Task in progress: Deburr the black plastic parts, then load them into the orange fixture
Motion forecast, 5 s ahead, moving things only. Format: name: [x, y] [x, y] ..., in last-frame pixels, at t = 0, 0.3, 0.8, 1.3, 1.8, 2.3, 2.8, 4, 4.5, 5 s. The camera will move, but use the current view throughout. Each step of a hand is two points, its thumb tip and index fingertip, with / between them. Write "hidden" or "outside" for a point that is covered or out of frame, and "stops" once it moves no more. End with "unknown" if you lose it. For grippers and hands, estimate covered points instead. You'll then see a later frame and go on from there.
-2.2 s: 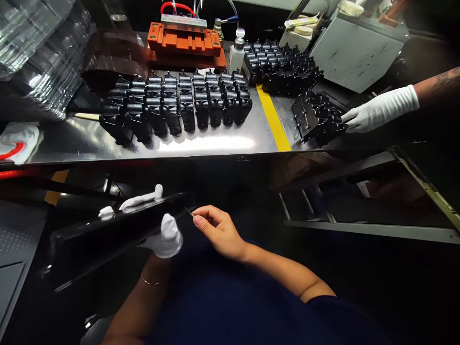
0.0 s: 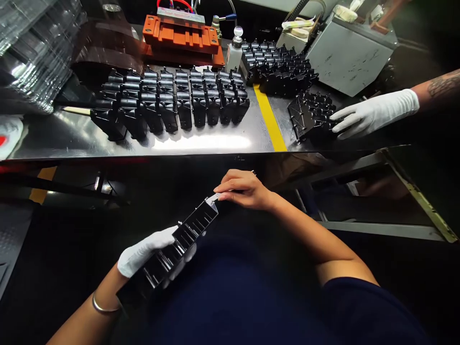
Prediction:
black plastic part: [172, 249] [184, 240] [189, 228] [195, 216] [197, 218] [192, 219] [198, 231] [194, 229] [195, 229] [196, 216]
slim deburring knife: [221, 195] [218, 190] [220, 189] [237, 205] [239, 205] [238, 204] [230, 210] [230, 207] [232, 209] [221, 211]
left hand: [177, 234]/[191, 233] [190, 227]/[199, 214] [197, 217]/[196, 205] [198, 228]/[184, 203] [202, 233]/[190, 206] [188, 226]/[185, 208] [188, 237]/[193, 225] [192, 227]/[198, 217] [194, 226]/[201, 215] [192, 213]/[186, 194]
right hand: [219, 195]/[213, 193] [215, 190]/[208, 194] [220, 191]/[216, 199] [212, 226]/[232, 216] [213, 234]/[235, 219] [223, 207]/[227, 214] [221, 217]/[234, 222] [206, 242]/[226, 219] [208, 241]/[229, 221] [208, 222]/[215, 218]

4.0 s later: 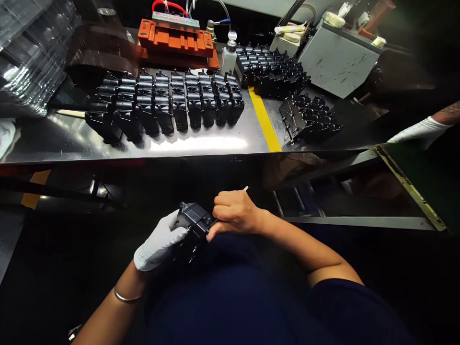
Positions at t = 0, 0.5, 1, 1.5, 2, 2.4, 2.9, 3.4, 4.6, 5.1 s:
black plastic part: [191, 230] [192, 230] [193, 217] [177, 205] [183, 209] [183, 211] [182, 212] [183, 214] [184, 227] [179, 205]
slim deburring knife: [227, 207] [229, 209] [218, 212] [214, 192] [213, 202] [217, 203] [218, 210] [227, 223] [238, 191] [228, 200]
left hand: [190, 228]/[195, 218] [192, 227]/[198, 216] [190, 214]/[183, 196] [177, 206]/[184, 194] [183, 208]/[191, 197] [183, 211]/[190, 200] [187, 226]/[186, 202] [188, 223]/[190, 203] [184, 214]/[207, 213] [183, 216]/[180, 197]
right hand: [204, 243]/[223, 219] [206, 241]/[226, 221] [205, 222]/[212, 219] [208, 197]/[199, 200] [209, 202]/[209, 203] [216, 204]/[216, 206] [216, 209]/[216, 220] [208, 256]/[225, 235] [223, 205]/[223, 186] [213, 205]/[213, 193]

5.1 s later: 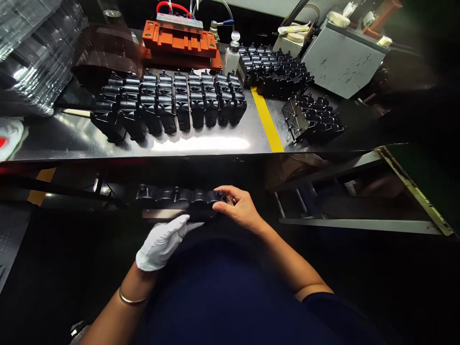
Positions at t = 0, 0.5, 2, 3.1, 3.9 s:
black plastic part: [180, 203] [178, 204] [184, 215] [176, 207] [183, 212]
slim deburring knife: [229, 199] [227, 202] [227, 194] [209, 201] [215, 204]
right hand: [214, 204]/[213, 193] [215, 195]/[214, 200] [211, 202]/[218, 204] [200, 200]/[198, 208] [213, 207]/[207, 209]

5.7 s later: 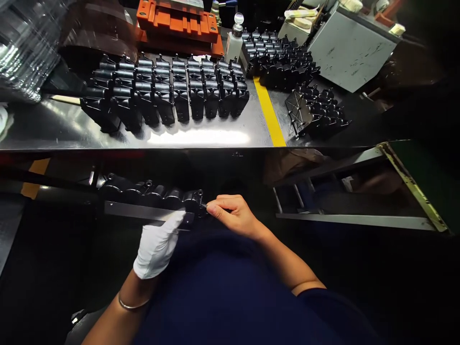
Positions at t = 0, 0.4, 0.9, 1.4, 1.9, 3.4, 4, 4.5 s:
black plastic part: [152, 203] [149, 205] [168, 203] [169, 201] [181, 204] [189, 210] [193, 237] [194, 240]
slim deburring knife: [211, 207] [213, 205] [216, 195] [229, 207] [235, 204] [217, 186] [217, 215] [222, 219]
left hand: [185, 210]/[182, 207] [190, 216]/[183, 212] [194, 225]/[188, 207] [194, 215]/[193, 207] [194, 206]/[196, 198] [183, 199]/[187, 201] [191, 209]/[193, 219] [194, 211]/[194, 224]
right hand: [207, 208]/[205, 216] [209, 204]/[208, 213] [215, 195]/[210, 196] [211, 212]/[220, 220] [214, 216]/[224, 217] [214, 196]/[206, 192] [215, 216]/[201, 208] [215, 224]/[201, 214]

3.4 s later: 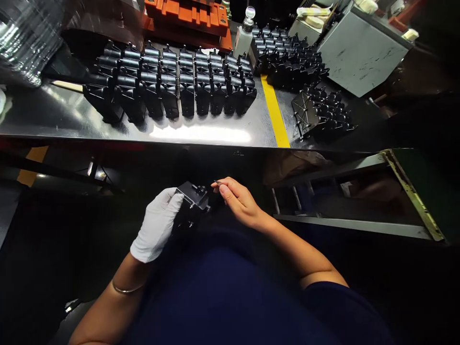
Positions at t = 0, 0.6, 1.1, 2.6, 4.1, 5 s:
black plastic part: [191, 206] [194, 234] [196, 236] [200, 233] [205, 231] [201, 220]
slim deburring knife: [221, 184] [220, 213] [224, 217] [226, 220] [232, 217] [232, 208]
left hand: [186, 195]/[189, 197] [195, 206]/[196, 216] [198, 208]/[196, 221] [197, 207]/[194, 217] [201, 206]/[198, 217] [195, 195]/[193, 208]
right hand: [218, 193]/[210, 190] [217, 214]/[204, 205] [218, 223]/[204, 211] [220, 219]/[224, 231] [213, 248]/[236, 233] [209, 227]/[225, 218]

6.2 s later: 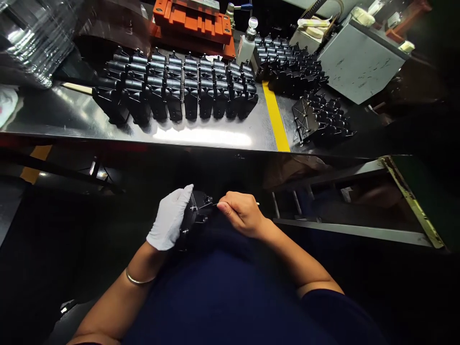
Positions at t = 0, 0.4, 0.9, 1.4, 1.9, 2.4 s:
slim deburring knife: [230, 204] [229, 202] [221, 213] [229, 213] [232, 207] [232, 209]
right hand: [219, 206]/[221, 214] [215, 201]/[218, 207] [214, 210]/[215, 220] [215, 215]/[224, 227] [213, 220]/[223, 214] [214, 221]/[229, 222]

